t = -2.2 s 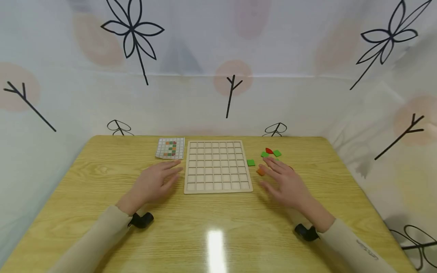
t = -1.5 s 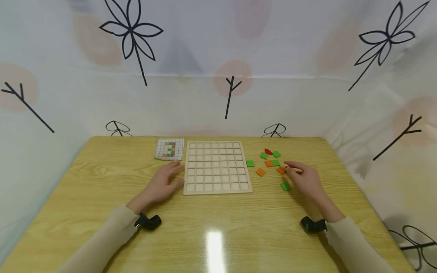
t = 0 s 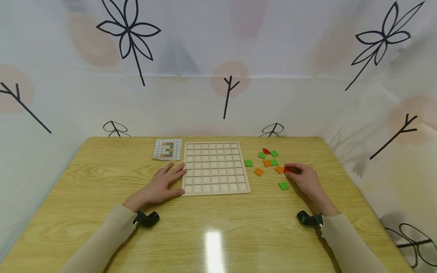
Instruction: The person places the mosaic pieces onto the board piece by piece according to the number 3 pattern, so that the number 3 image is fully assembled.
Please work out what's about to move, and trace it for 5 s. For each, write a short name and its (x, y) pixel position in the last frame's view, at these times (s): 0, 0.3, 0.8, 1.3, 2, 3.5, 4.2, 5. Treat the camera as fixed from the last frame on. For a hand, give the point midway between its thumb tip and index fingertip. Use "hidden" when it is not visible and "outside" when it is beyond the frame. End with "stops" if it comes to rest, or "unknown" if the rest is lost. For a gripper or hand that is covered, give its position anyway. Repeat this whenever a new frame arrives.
red quarter-circle mosaic tile: (287, 170) (288, 169) (267, 157) (237, 151) (224, 151) stops
right hand: (292, 169) (292, 168) (271, 158) (240, 152) (227, 152) (229, 152) (229, 152) (260, 147)

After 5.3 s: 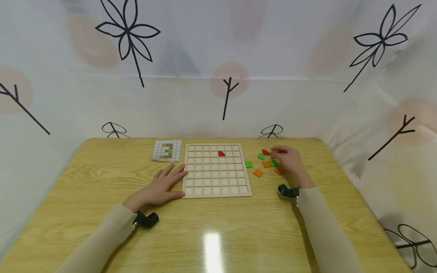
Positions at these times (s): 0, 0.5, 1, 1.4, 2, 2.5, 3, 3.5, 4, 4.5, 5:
green square mosaic tile: (274, 154) (274, 154) (274, 156) (277, 156) (279, 157) (275, 156) (256, 158) (233, 156) (220, 155) (217, 153) (215, 154)
right hand: (279, 151) (281, 155) (283, 157) (285, 156) (284, 157) (280, 156) (262, 158) (237, 157) (225, 156) stops

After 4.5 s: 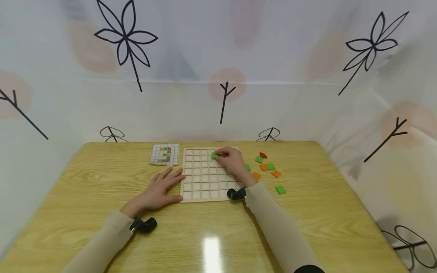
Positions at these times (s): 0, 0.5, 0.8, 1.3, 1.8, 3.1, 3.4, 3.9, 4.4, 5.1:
right hand: (222, 156) (220, 157) (219, 158) (220, 158) (220, 157) (248, 154) (266, 158) (280, 164) (278, 167) (282, 173)

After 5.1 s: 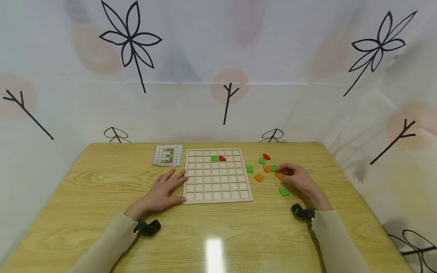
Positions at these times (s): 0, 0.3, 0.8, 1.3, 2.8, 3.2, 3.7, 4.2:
orange square mosaic tile: (279, 175) (279, 175) (278, 175) (276, 176) (275, 174) (262, 172) (241, 165) (223, 158)
right hand: (286, 175) (285, 175) (282, 176) (281, 180) (280, 173) (267, 172) (244, 166) (227, 160)

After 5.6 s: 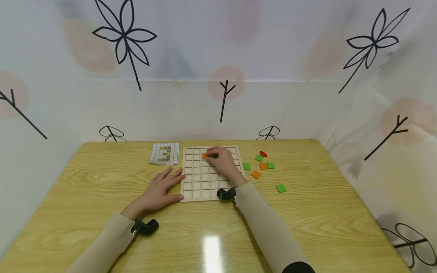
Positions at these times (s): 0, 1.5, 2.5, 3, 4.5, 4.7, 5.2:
right hand: (211, 157) (222, 150) (264, 162) (270, 169) (283, 173) stops

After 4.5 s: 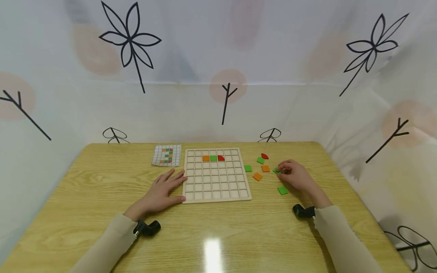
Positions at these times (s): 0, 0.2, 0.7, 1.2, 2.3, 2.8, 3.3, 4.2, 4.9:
green square mosaic tile: (277, 171) (276, 171) (277, 170) (277, 171) (268, 165) (247, 167) (235, 168) (224, 167) (223, 165)
right hand: (284, 175) (285, 175) (285, 175) (285, 174) (274, 167) (253, 168) (241, 169) (230, 168) (229, 166)

